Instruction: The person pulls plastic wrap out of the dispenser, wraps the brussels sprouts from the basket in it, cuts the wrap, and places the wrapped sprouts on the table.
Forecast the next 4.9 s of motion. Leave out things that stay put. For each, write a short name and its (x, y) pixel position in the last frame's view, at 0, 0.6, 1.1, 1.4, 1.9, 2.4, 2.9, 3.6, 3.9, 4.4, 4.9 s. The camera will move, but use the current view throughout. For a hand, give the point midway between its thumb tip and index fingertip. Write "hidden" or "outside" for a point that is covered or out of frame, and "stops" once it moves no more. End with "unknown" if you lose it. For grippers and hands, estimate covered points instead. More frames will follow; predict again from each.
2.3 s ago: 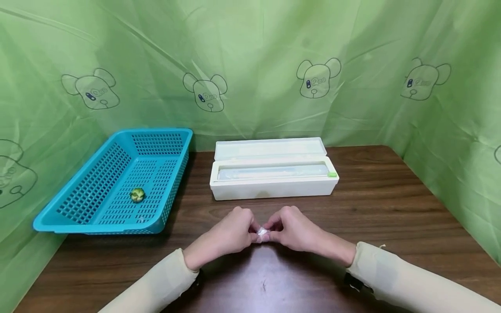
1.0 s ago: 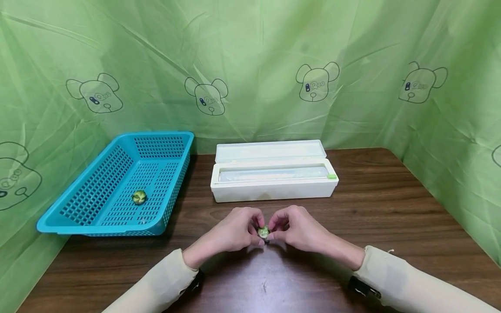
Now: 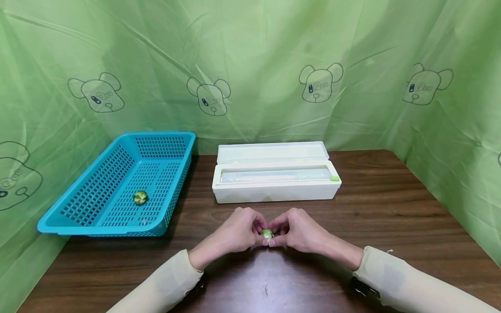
plastic-wrapped brussels sprout: (267, 235) (267, 235) (271, 236) (288, 230) (333, 221) (364, 219) (364, 214) stops
left hand: (266, 241) (261, 236) (255, 231) (255, 221) (251, 209) (251, 209) (251, 210) (252, 213) (250, 218) (225, 225) (198, 194)
right hand: (266, 241) (266, 241) (272, 240) (290, 235) (335, 223) (368, 220) (370, 215) (371, 210) (365, 209) (338, 232) (326, 221)

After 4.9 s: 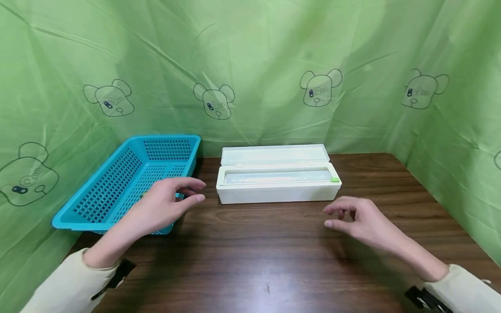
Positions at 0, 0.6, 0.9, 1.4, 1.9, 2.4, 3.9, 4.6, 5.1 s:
clear plastic wrap sheet: hidden (278, 179) (279, 179) (278, 177) (279, 174) (281, 175) (281, 171) (279, 165) (279, 159)
left hand: (203, 193) (235, 180) (235, 182) (237, 182) (243, 181) (257, 180) (245, 169) (237, 158) (234, 145)
right hand: (325, 220) (323, 177) (320, 178) (317, 174) (314, 165) (315, 167) (324, 161) (322, 151) (328, 140)

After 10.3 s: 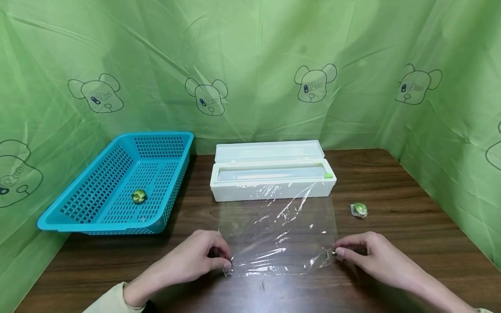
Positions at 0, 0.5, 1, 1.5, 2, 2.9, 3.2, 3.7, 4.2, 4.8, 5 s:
bare green brussels sprout: (139, 196) (139, 196) (139, 196) (139, 196) (139, 196) (139, 196) (139, 196) (139, 196) (140, 194) (147, 187) (150, 188)
left hand: (230, 266) (229, 247) (225, 249) (223, 249) (208, 226) (144, 145) (144, 152) (144, 180) (136, 194) (144, 189) (146, 189)
right hand: (335, 254) (335, 250) (336, 246) (335, 243) (334, 242) (333, 239) stops

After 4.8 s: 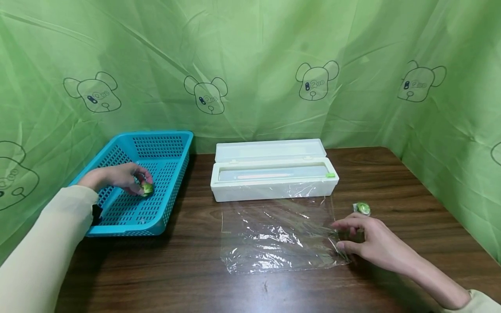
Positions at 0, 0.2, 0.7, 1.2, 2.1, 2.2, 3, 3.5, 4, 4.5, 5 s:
bare green brussels sprout: (146, 189) (150, 189) (151, 188) (154, 178) (169, 171) (172, 172) (215, 207) (241, 228) (264, 242) (276, 251) (280, 254)
left hand: (143, 190) (145, 190) (149, 189) (152, 178) (166, 170) (169, 172) (214, 207) (242, 231) (265, 245) (277, 254) (281, 257)
right hand: (334, 237) (333, 239) (332, 241) (331, 241) (332, 242) (332, 242) (333, 241) (333, 245) (334, 246) (335, 250) (335, 252)

